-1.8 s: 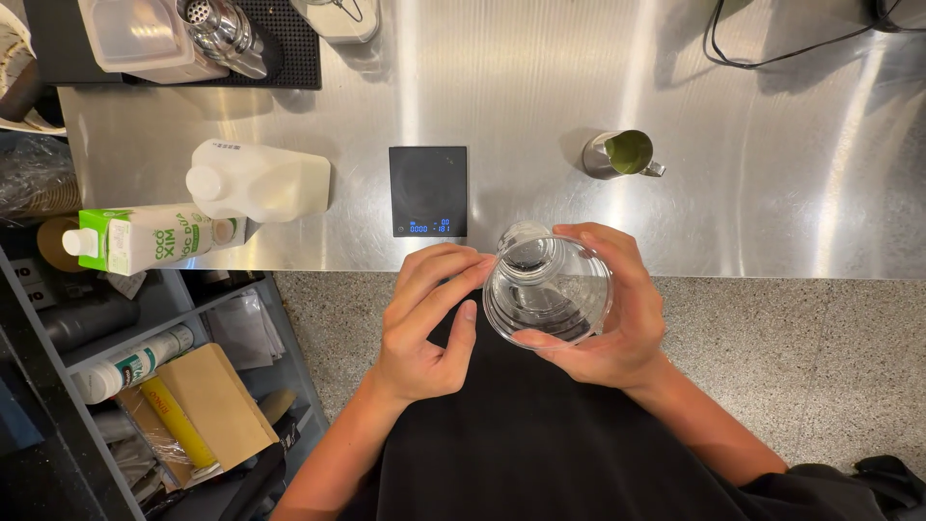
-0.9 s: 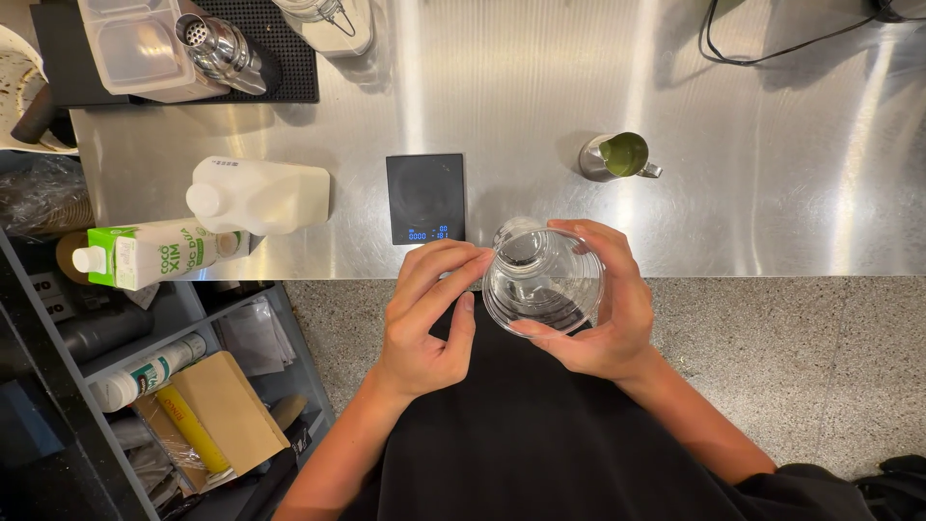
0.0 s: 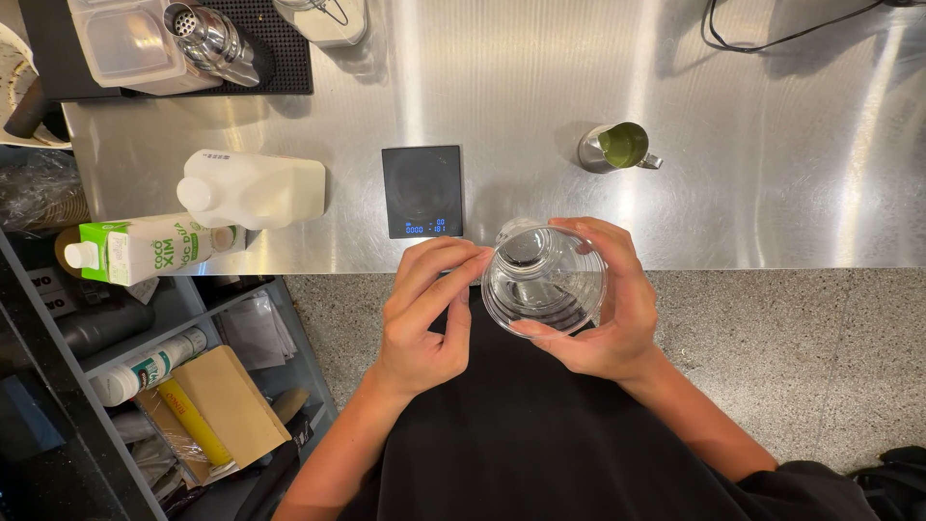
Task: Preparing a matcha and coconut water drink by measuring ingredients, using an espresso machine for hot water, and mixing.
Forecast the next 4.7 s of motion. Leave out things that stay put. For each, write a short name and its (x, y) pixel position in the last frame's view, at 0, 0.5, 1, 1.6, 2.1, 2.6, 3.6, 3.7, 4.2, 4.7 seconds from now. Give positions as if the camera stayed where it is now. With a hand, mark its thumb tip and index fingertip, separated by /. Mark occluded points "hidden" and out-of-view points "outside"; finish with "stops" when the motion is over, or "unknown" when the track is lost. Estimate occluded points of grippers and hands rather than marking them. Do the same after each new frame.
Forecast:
clear plastic cup: (541, 278) (539, 279) (534, 280) (534, 279) (532, 244) (516, 281) (516, 291) (515, 292) (511, 294) (481, 301)
left hand: (467, 289)/(486, 257) (464, 290)/(485, 255) (460, 287)/(480, 255) (460, 286)/(480, 255) (415, 262)/(428, 234) (418, 275)/(437, 248) (423, 274)/(445, 247) (425, 275)/(448, 248) (428, 278)/(448, 255) (409, 281)/(427, 256)
right hand: (515, 326)/(581, 229) (515, 327)/(577, 229) (513, 329)/(573, 227) (513, 328)/(572, 226) (521, 287)/(565, 204) (511, 317)/(553, 225) (507, 333)/(551, 240) (507, 334)/(553, 237) (505, 335)/(551, 236) (500, 349)/(542, 230)

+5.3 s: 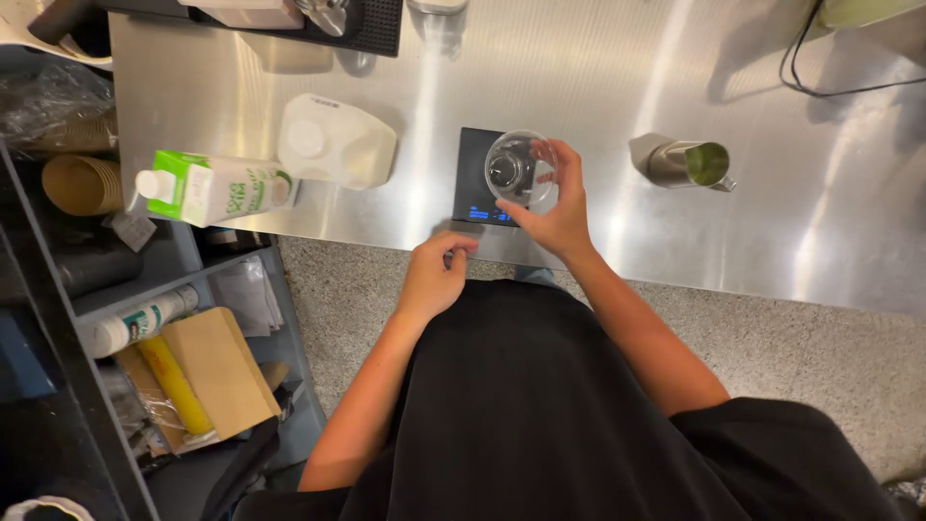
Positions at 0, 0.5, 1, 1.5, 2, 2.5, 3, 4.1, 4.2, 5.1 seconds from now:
clear plastic cup: (518, 168) (497, 160) stops
green and white coconut water carton: (220, 190) (220, 190) (220, 190) (220, 190) (292, 261) (450, 319) (554, 302) (628, 234) (620, 237) (580, 225)
white carton screw cap: (150, 184) (150, 184) (150, 184) (150, 184) (267, 254) (465, 317) hidden hidden hidden hidden
left hand: (463, 249)/(475, 244) (454, 250)/(464, 249) (451, 279)/(462, 275) (248, 238)/(94, 238) (322, 285)/(289, 236) (411, 352)/(453, 294) (546, 302)/(579, 289) (632, 241)/(589, 222) (642, 249)/(645, 192) (565, 178)/(528, 213)
right hand: (502, 204)/(548, 141) (519, 255)/(549, 214) (516, 271)/(549, 224) (470, 291)/(471, 277) (335, 312)/(351, 238) (418, 348)/(441, 305) (542, 328)/(548, 266) (577, 250)/(619, 199) (571, 252)/(616, 200) (549, 237)/(591, 197)

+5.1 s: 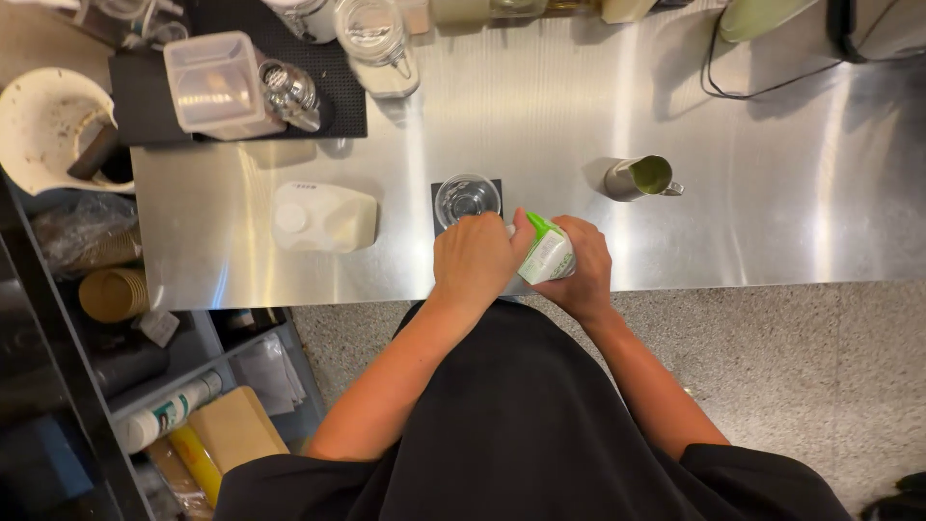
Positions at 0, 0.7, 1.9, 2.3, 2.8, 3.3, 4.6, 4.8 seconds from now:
green and white coconut water carton: (546, 252) (539, 258) (539, 237) (535, 229) (533, 228) stops
left hand: (523, 212)/(497, 247) (493, 271)/(522, 254) (459, 217)/(440, 235) (428, 248)/(417, 269) (424, 255)/(412, 275) (422, 255)/(412, 276) (425, 260)/(414, 285) (425, 260)/(415, 285)
right hand: (523, 266)/(550, 225) (514, 277)/(543, 230) (524, 270)/(549, 217) (535, 267)/(550, 208) (539, 268)/(552, 214) (540, 266)/(550, 211) (547, 263)/(554, 207) (546, 261)/(553, 203)

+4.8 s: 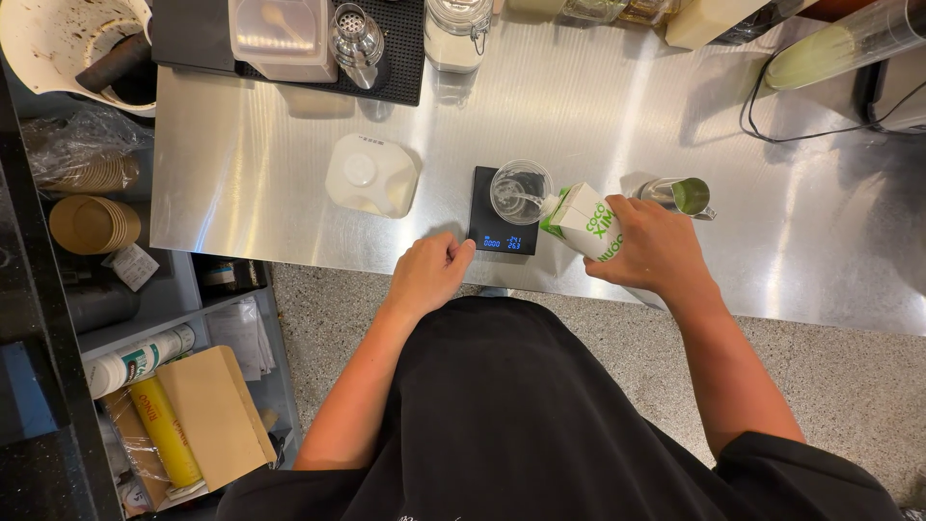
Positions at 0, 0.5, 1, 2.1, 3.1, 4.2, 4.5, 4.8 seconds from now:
green and white coconut water carton: (586, 221) (588, 223) (589, 221) (589, 223) (587, 219) (606, 232) (602, 273) (618, 282)
white carton screw cap: hidden hidden hidden hidden hidden (502, 228) (564, 249) (571, 276)
left hand: (471, 244)/(453, 268) (474, 246)/(456, 268) (473, 246)/(455, 268) (473, 247)/(453, 270) (476, 248)/(456, 270) (500, 232)/(494, 240) (563, 264)/(564, 236) (570, 287)/(563, 269)
right hand: (593, 262)/(608, 207) (595, 265)/(608, 211) (596, 264)/(612, 212) (598, 265)/(611, 210) (597, 263)/(609, 205) (586, 272)/(615, 213) (573, 306)/(593, 251) (579, 314)/(599, 261)

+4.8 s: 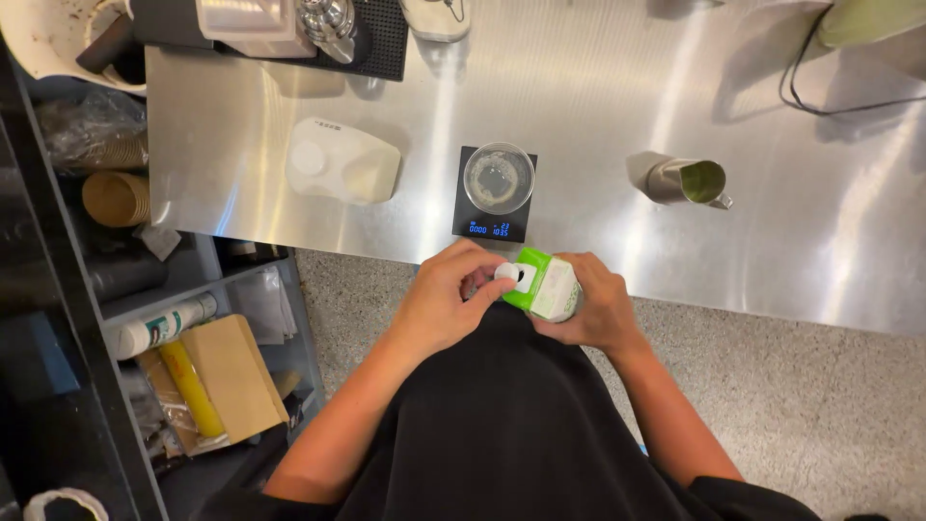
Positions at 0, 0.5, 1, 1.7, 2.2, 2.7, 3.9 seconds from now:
green and white coconut water carton: (544, 285) (511, 291) (396, 303) (309, 300) (283, 246) (265, 222) (258, 194)
white carton screw cap: (505, 274) (456, 290) (318, 304) (189, 312) (170, 277) (151, 242) (146, 196)
left hand: (510, 285)/(506, 265) (461, 298)/(462, 268) (341, 306)/(338, 294) (222, 314)/(226, 299) (187, 289)/(190, 251) (193, 253)/(190, 229) (204, 246)/(185, 230)
right hand: (532, 310)/(553, 256) (504, 315)/(509, 263) (403, 330)/(396, 278) (302, 329)/(300, 277) (268, 265)/(264, 215) (249, 249)/(259, 196) (292, 258)/(306, 213)

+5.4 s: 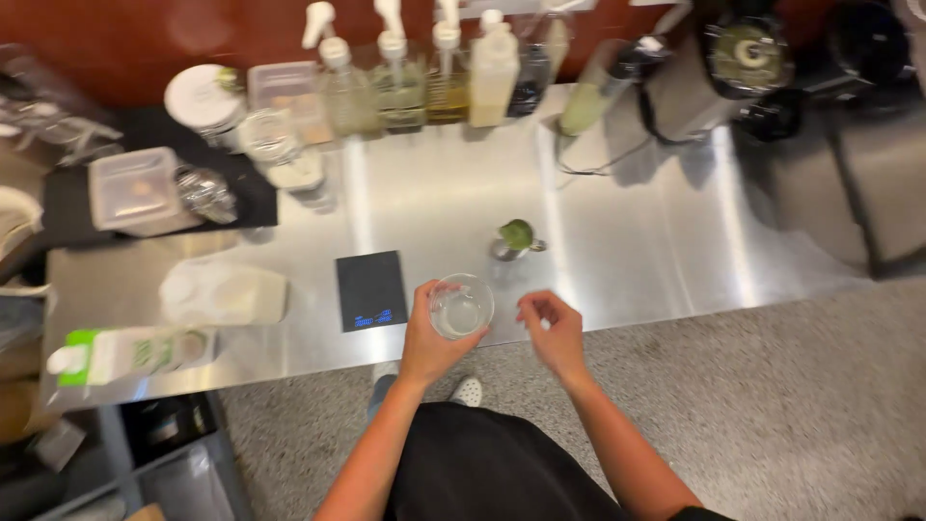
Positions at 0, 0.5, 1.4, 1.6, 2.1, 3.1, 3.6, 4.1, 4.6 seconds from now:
clear plastic cup: (459, 307) (582, 229) (629, 176) (629, 177) (634, 171) (678, 197) stops
long twisted metal bar spoon: hidden (678, 14) outside outside outside (727, 209) (714, 209) (734, 206) (728, 210)
left hand: (485, 331)/(446, 284) (587, 264)/(558, 205) (634, 198)/(589, 165) (633, 196)/(585, 161) (637, 198)/(591, 159) (667, 227)/(638, 184) stops
right hand: (524, 307)/(522, 307) (697, 108)/(693, 100) outside outside outside (784, 188)/(783, 182) (775, 190)/(775, 183) (784, 181)/(782, 178) (779, 187)/(778, 183)

